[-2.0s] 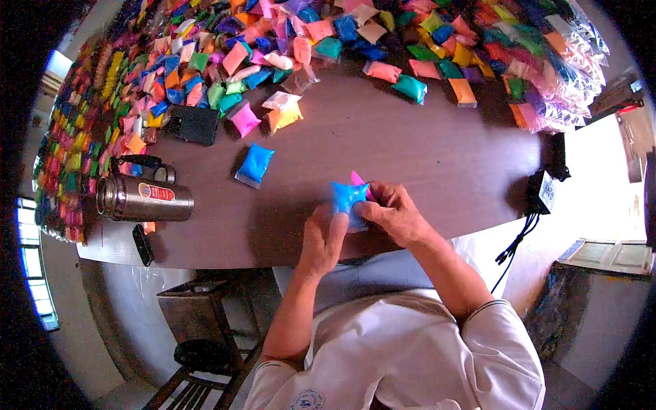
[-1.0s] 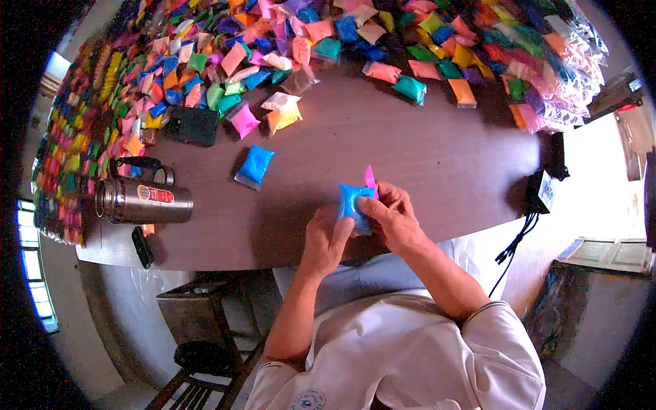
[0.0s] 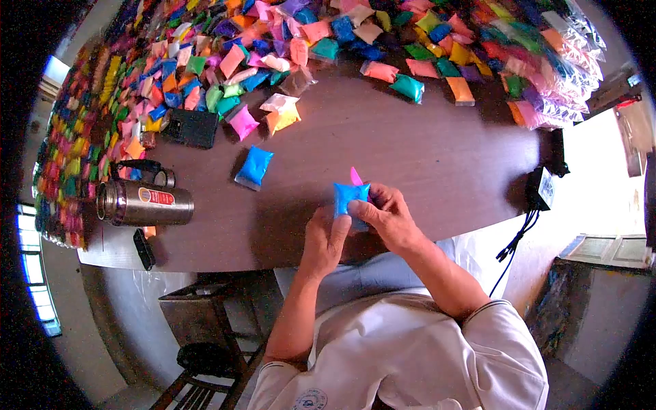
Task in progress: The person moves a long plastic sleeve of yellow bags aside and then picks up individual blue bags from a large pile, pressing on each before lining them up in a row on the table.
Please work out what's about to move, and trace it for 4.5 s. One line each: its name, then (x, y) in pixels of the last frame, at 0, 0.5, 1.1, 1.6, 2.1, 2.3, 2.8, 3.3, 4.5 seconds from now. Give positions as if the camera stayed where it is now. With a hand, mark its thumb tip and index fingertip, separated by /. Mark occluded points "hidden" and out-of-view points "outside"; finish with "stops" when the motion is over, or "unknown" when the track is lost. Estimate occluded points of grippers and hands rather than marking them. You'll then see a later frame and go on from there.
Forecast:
small pink tool: (356, 177) (403, 168) (380, 189) (379, 193) (387, 199) (393, 194) (385, 198) (386, 193) (379, 200)
right hand: (353, 205)/(349, 203) (399, 173)/(392, 176) (356, 203)/(356, 208) (354, 200)/(353, 204) (354, 204)/(358, 210) (363, 204)/(367, 212) (352, 206)/(361, 220) (354, 200)/(353, 201) (354, 200)/(358, 211)

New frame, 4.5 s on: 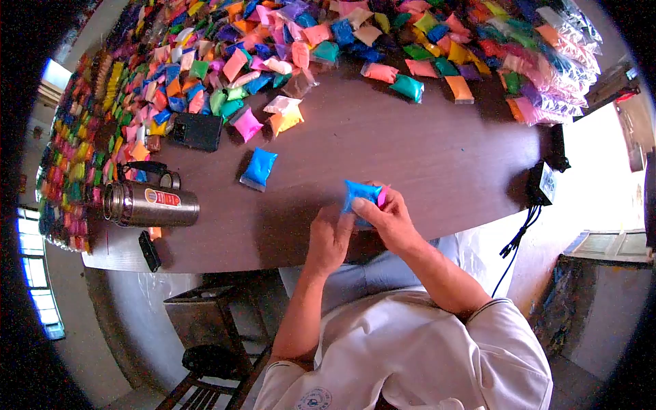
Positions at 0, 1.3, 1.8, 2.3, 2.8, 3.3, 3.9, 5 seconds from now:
small pink tool: (381, 197) (382, 196) (385, 201) (393, 193) (375, 198) (393, 186) (394, 198) (394, 193)
right hand: (357, 197)/(361, 208) (359, 198)/(359, 208) (356, 207)/(360, 209) (372, 196)/(362, 202) (351, 206)/(354, 213) (380, 189)/(366, 201) (369, 206)/(366, 211) (363, 203)/(361, 202)

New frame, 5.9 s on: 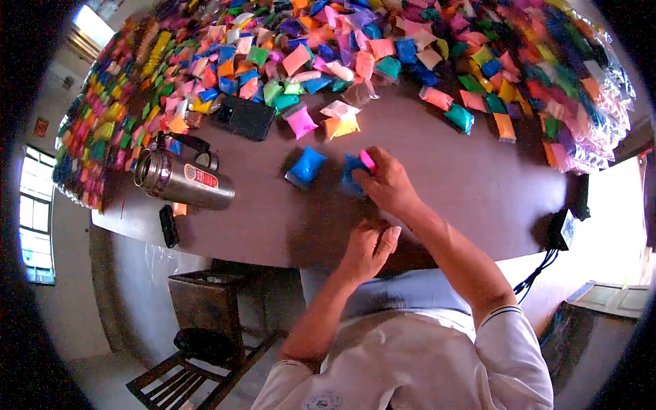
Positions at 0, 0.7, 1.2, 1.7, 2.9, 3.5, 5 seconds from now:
small pink tool: (367, 161) (332, 163) hidden hidden (433, 206) (436, 200) (438, 78)
small blue bag: (354, 175) (332, 171) stops
small blue bag: (318, 84) (318, 84) (318, 84) (309, 76) (404, 216) (398, 213) (398, 104)
right hand: (360, 172)/(365, 158) (335, 167)/(340, 156) (327, 98)/(327, 94) (324, 79)/(323, 72) (410, 211)/(404, 220) (414, 216)/(412, 222) (434, 79)/(444, 79)

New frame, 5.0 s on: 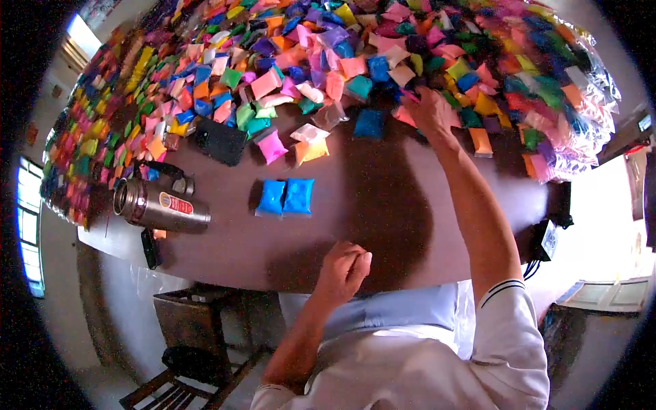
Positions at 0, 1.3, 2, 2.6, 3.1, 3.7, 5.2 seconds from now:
small pink tool: (410, 96) (391, 213) (458, 87) (377, 69) (420, 160) (409, 239) (407, 243)
small dark blue bag: hidden (379, 251) (424, 108) stops
small blue bag: (378, 69) (378, 69) (378, 69) (378, 67) (395, 166) (383, 251) (378, 244)
left hand: (366, 257)/(362, 265) (371, 260)/(363, 263) (368, 256)/(368, 264) (367, 257)/(365, 262) (371, 260)/(368, 260) (371, 264)/(367, 262) (360, 253)/(362, 247)
right hand: (406, 97)/(416, 96) (381, 220)/(382, 231) (451, 88)/(446, 98) (372, 75)/(387, 68) (407, 169)/(409, 175) (386, 257)/(385, 251) (374, 253)/(378, 258)

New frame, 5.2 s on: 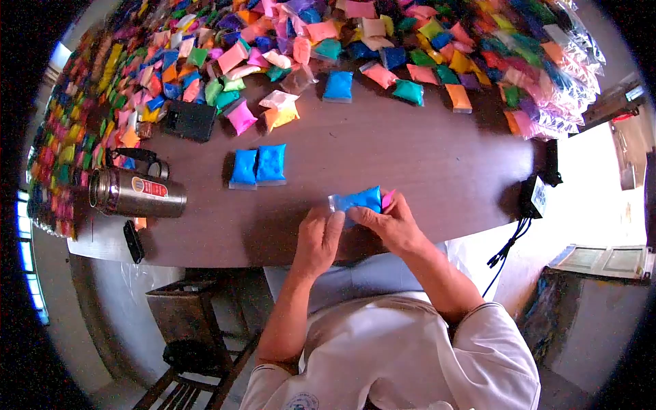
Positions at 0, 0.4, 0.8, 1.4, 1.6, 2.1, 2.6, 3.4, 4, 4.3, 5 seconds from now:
small pink tool: (387, 199) (391, 195) (419, 209) (410, 184) (403, 199) (410, 189) (374, 195) (378, 191) (385, 189) (376, 191) (313, 144)
small blue bag: (357, 203) (358, 207) (353, 206) (365, 191) (356, 206) (349, 200) (345, 194) (348, 195) (349, 198) (344, 196) (299, 160)
left hand: (338, 215)/(341, 209) (340, 216)/(342, 213) (332, 212)/(339, 218) (320, 210)/(337, 235) (318, 212)/(337, 232) (337, 214)/(341, 220) (339, 216)/(342, 217) (342, 217)/(343, 218) (345, 218)/(341, 226) (341, 216)/(339, 222) (343, 219)/(341, 232)
right hand: (353, 212)/(358, 218) (355, 204)/(357, 207) (397, 206)/(391, 171) (380, 184)/(370, 192) (369, 203)/(361, 196) (379, 191)/(369, 180) (341, 208)/(341, 208) (346, 198)/(347, 205) (360, 183)/(357, 197) (350, 190)/(347, 204) (302, 163)/(308, 141)

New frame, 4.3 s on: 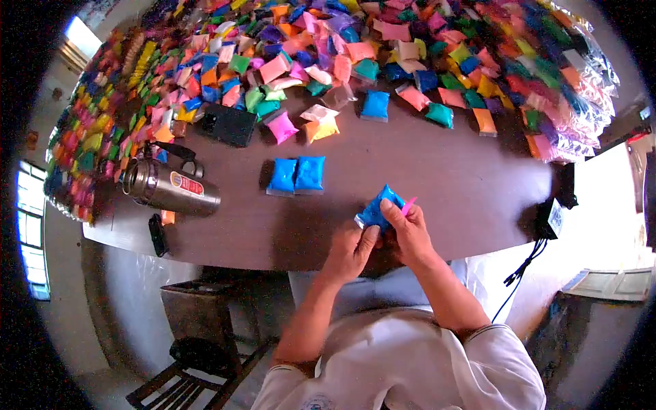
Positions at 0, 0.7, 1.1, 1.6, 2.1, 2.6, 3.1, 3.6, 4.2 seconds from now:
small pink tool: (409, 206) (351, 159) (340, 170) (463, 88) (468, 61) (460, 118) (421, 201) (426, 237) (413, 204)
small blue bag: (379, 209) (337, 173) (332, 170) (337, 171) stops
small blue bag: (469, 65) (469, 65) (469, 65) (469, 65) (467, 64) (438, 118) (396, 200) (385, 213) (387, 212)
right hand: (385, 204)/(382, 216) (340, 176)/(346, 156) (346, 170)/(347, 156) (453, 84)/(458, 90) (466, 61)/(480, 61) (444, 119)/(447, 126) (396, 214)/(392, 196) (403, 227)/(397, 204) (389, 205)/(388, 214)

